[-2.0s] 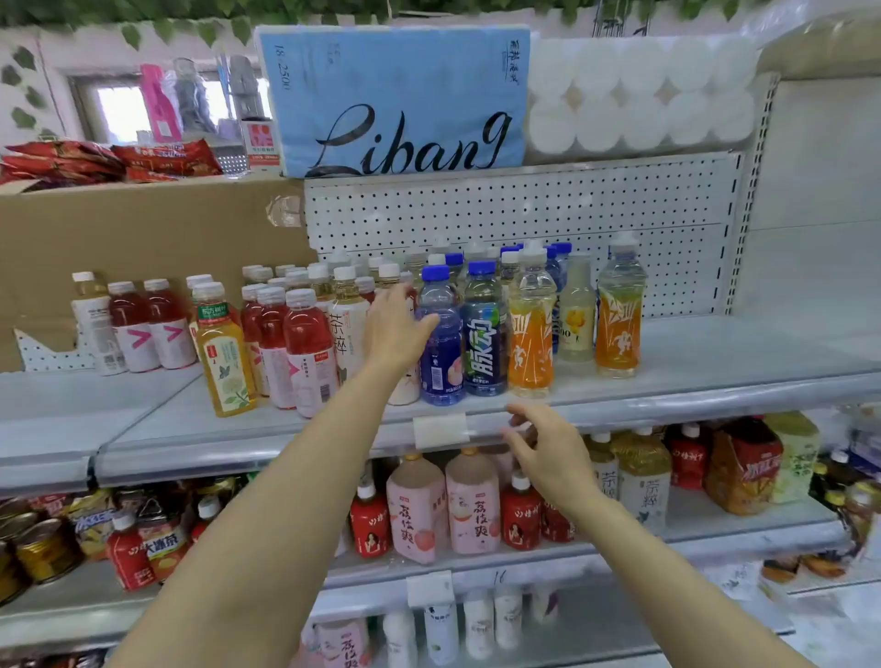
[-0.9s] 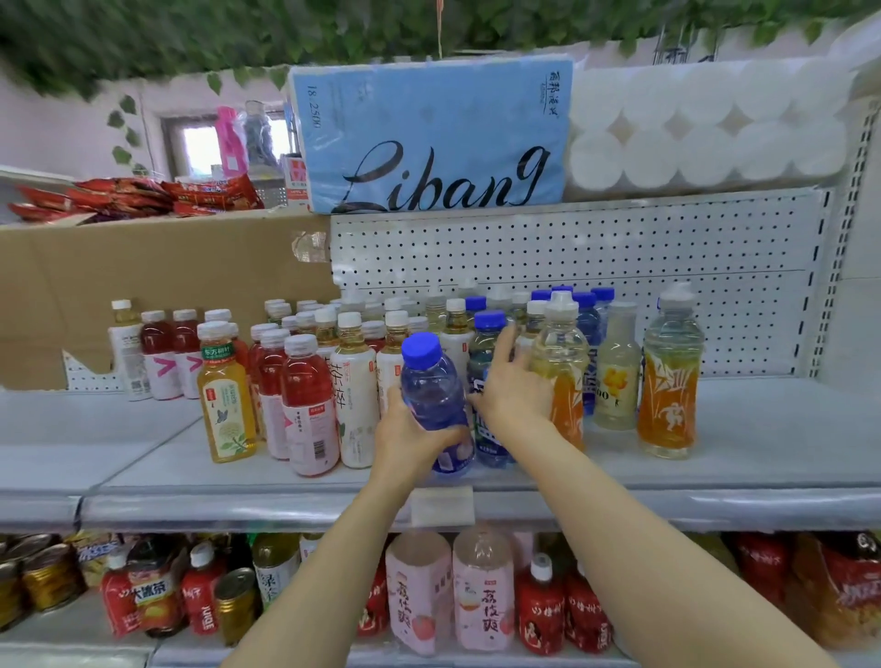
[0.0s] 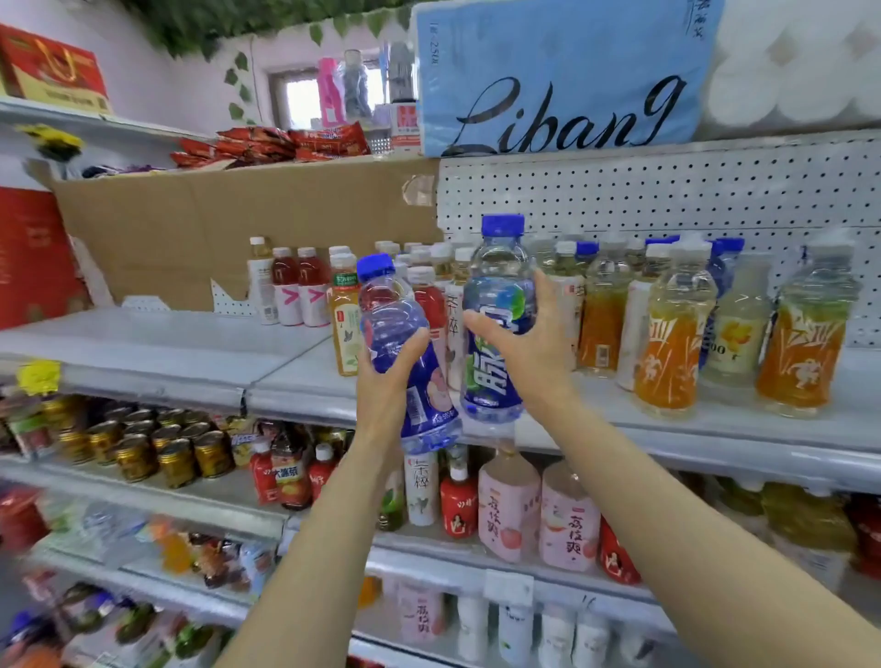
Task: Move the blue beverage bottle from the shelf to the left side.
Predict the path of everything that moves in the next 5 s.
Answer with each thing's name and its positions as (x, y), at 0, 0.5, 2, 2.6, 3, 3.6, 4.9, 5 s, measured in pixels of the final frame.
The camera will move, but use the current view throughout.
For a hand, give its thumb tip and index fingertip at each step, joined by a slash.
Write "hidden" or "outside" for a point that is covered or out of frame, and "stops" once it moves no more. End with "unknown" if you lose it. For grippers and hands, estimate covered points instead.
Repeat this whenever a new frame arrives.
blue drink bottle with peach label: (405, 355) (174, 421) outside (55, 291) (89, 290) (121, 286) (113, 281) (113, 281)
blue drink bottle with lime label: (497, 320) (267, 422) (18, 309) (62, 288) (82, 287) (132, 284) (139, 282) (139, 282)
left hand: (434, 334)/(400, 325) (214, 430)/(151, 415) outside (61, 297)/(48, 289) (93, 295)/(77, 285) (116, 303)/(110, 292) (118, 298)/(124, 282) (126, 307)/(136, 291)
right hand: (460, 312)/(506, 260) (239, 403)/(296, 377) outside/(44, 283) (44, 281)/(79, 267) (69, 287)/(95, 268) (115, 306)/(147, 297) (129, 302)/(153, 295) (134, 309)/(158, 301)

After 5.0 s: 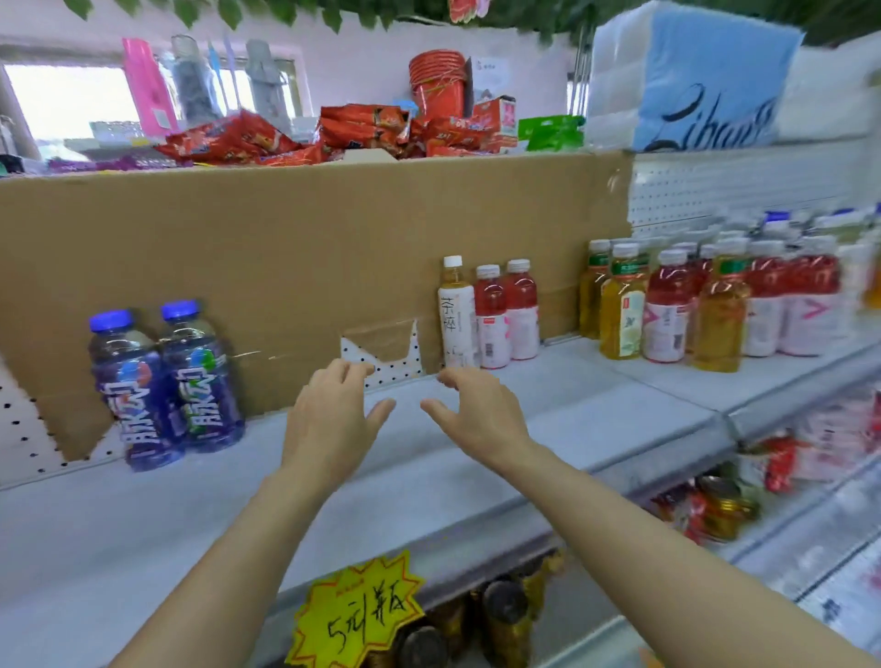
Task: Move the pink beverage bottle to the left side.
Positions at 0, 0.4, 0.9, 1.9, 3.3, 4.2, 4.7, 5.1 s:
pink drink bottle: (765, 299) (765, 299) (765, 299) (742, 306) (571, 346) (512, 341) (508, 326) (512, 325)
pink drink bottle: (811, 298) (811, 298) (811, 298) (797, 298) (636, 324) (555, 305) stops
left hand: (389, 399)/(368, 369) (632, 406)/(602, 378) (744, 347)/(717, 331) (783, 253)/(733, 243) (608, 292)/(586, 292) (554, 327)/(510, 295) (539, 323)/(504, 284) (542, 321)/(501, 286)
right hand: (424, 394)/(438, 370) (666, 417)/(669, 394) (786, 373)/(785, 358) (793, 300)/(828, 276) (620, 332)/(639, 298) (545, 312)/(565, 294) (543, 310)/(560, 291) (551, 316)/(564, 297)

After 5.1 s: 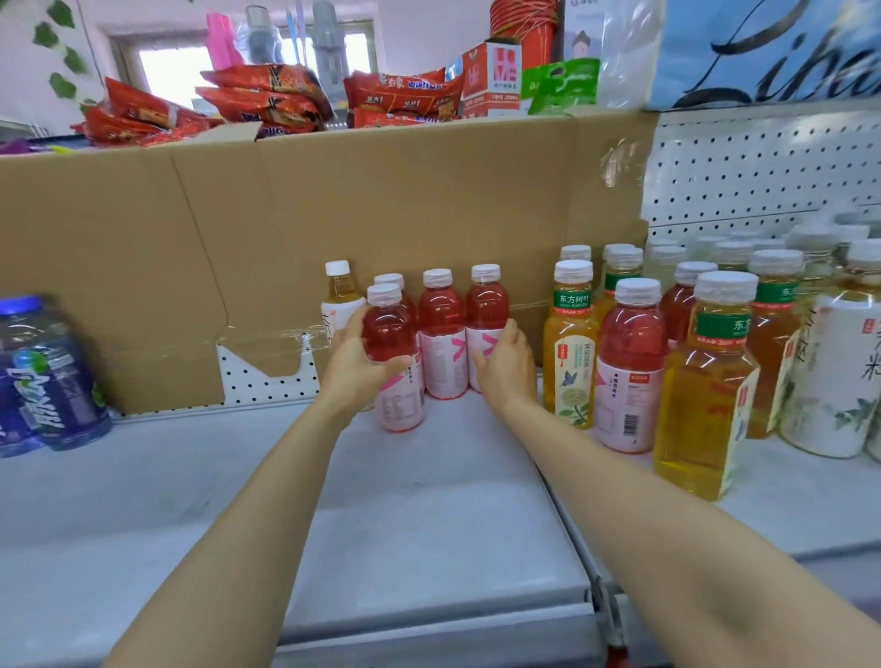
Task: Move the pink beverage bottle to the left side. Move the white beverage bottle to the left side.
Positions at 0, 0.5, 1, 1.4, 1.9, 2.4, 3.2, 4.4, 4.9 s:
white-label tea bottle: (840, 351) (840, 351) (840, 351) (840, 351) (807, 350) (817, 360) (605, 517) (59, 442) (95, 387)
white-label tea bottle: outside outside outside outside outside outside outside (145, 428) (138, 384)
left hand: (416, 363)/(384, 306) (427, 362)/(370, 324) (712, 369)/(677, 321) outside/(844, 309) outside/(838, 289) outside/(838, 320) (767, 529)/(600, 470) (73, 417)/(22, 400) (102, 427)/(70, 397)
right hand: (474, 349)/(506, 322) (497, 381)/(504, 356) (782, 431)/(770, 413) outside outside outside (818, 619)/outside (93, 452)/(169, 382) (94, 418)/(171, 361)

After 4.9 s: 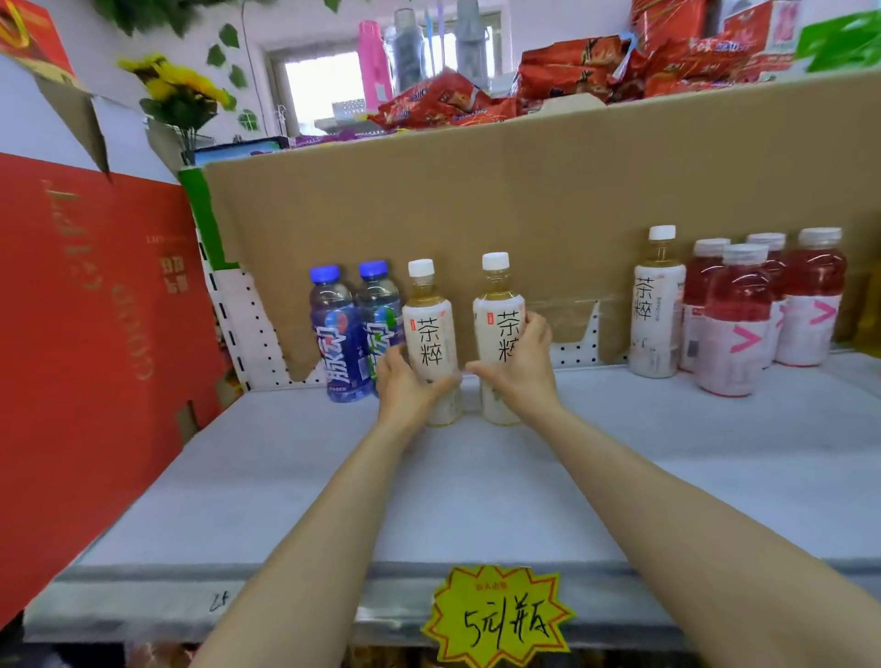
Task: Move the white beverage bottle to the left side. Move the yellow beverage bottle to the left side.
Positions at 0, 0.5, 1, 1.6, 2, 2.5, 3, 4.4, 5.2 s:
white-label tea bottle: (431, 343) (436, 329) (432, 323) (432, 323) (433, 310) stops
white-label tea bottle: (500, 337) (492, 327) (476, 319) (476, 320) (469, 308) stops
left hand: (465, 375)/(413, 350) (455, 365)/(424, 357) (454, 358)/(415, 354) (451, 357)/(416, 352) (519, 357)/(494, 342) outside/(846, 410) outside outside outside
right hand: (464, 366)/(515, 319) (469, 380)/(504, 348) (454, 366)/(494, 346) (461, 364)/(497, 343) (564, 344)/(584, 343) outside outside outside outside

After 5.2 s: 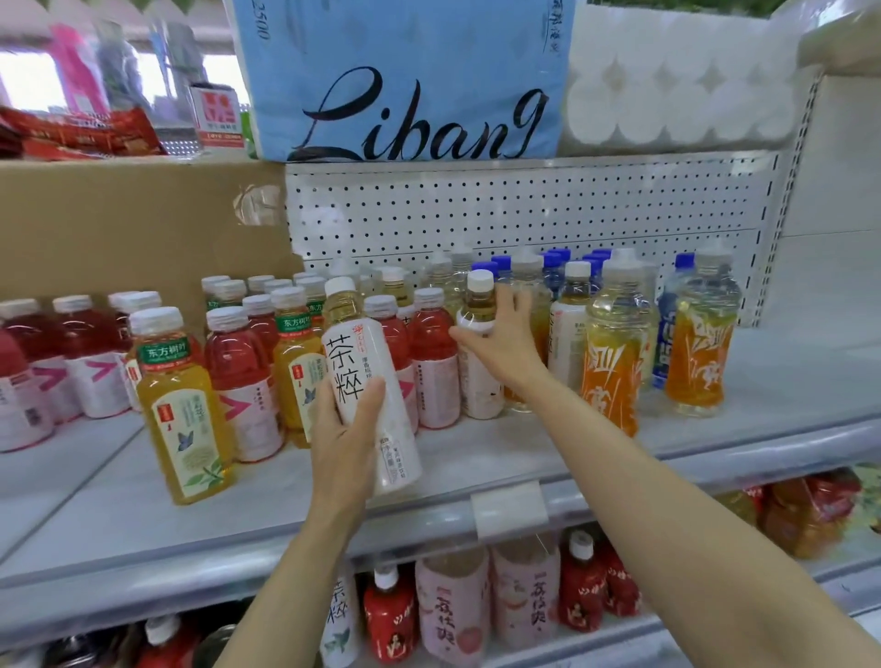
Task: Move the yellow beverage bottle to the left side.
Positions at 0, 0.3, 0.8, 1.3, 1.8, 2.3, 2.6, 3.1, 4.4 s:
white-label tea bottle: (369, 387) (356, 402) (98, 466) outside outside outside outside outside outside
white-label tea bottle: (480, 346) (486, 354) (252, 426) outside outside outside outside outside outside
left hand: (377, 380)/(366, 361) (364, 386)/(349, 371) (139, 470)/(118, 423) outside outside outside outside outside outside
right hand: (450, 333)/(484, 288) (458, 346)/(503, 297) (167, 421)/(240, 352) outside outside outside outside outside outside

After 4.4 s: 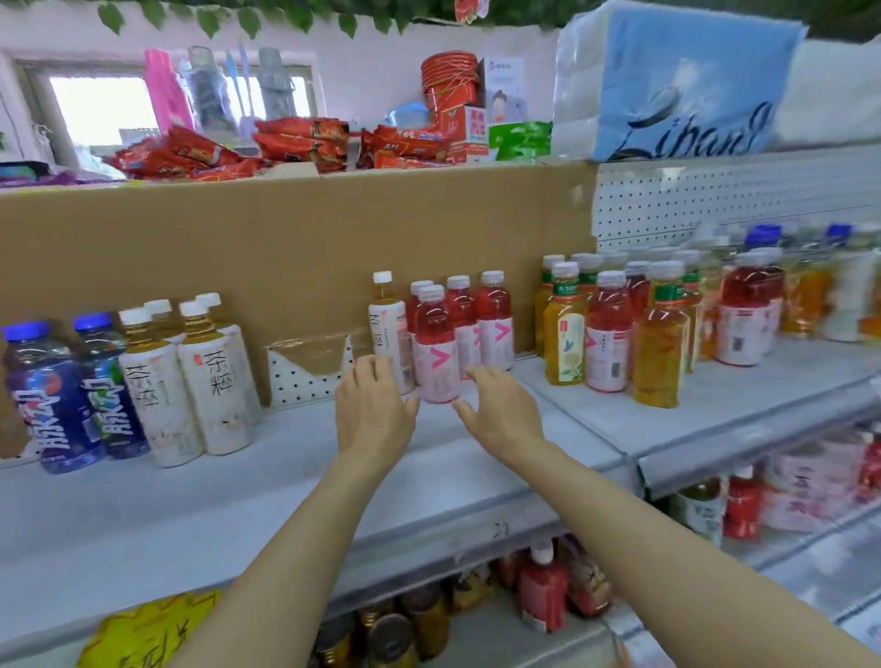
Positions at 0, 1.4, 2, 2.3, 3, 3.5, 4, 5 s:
pink drink bottle: (608, 332) (579, 342) (499, 334) (508, 336) stops
yellow tea bottle with green neck band: (564, 324) (564, 324) (564, 324) (564, 324) (571, 325) (640, 331) (663, 326) (651, 318)
yellow tea bottle with green neck band: (661, 336) (661, 336) (661, 336) (661, 336) (688, 339) (747, 324) stops
left hand: (415, 394)/(387, 363) (585, 292)/(563, 285) (490, 293)/(476, 292) (545, 278)/(529, 248) (592, 324)/(549, 306) (651, 335)/(597, 309) (578, 283)/(566, 269) (544, 276)/(520, 260)
right hand: (454, 395)/(467, 370) (654, 294)/(669, 254) (657, 287)/(669, 255) (653, 294)/(679, 253) (670, 334)/(702, 294) (728, 323)/(762, 285) (659, 268)/(651, 240) (631, 285)/(621, 256)

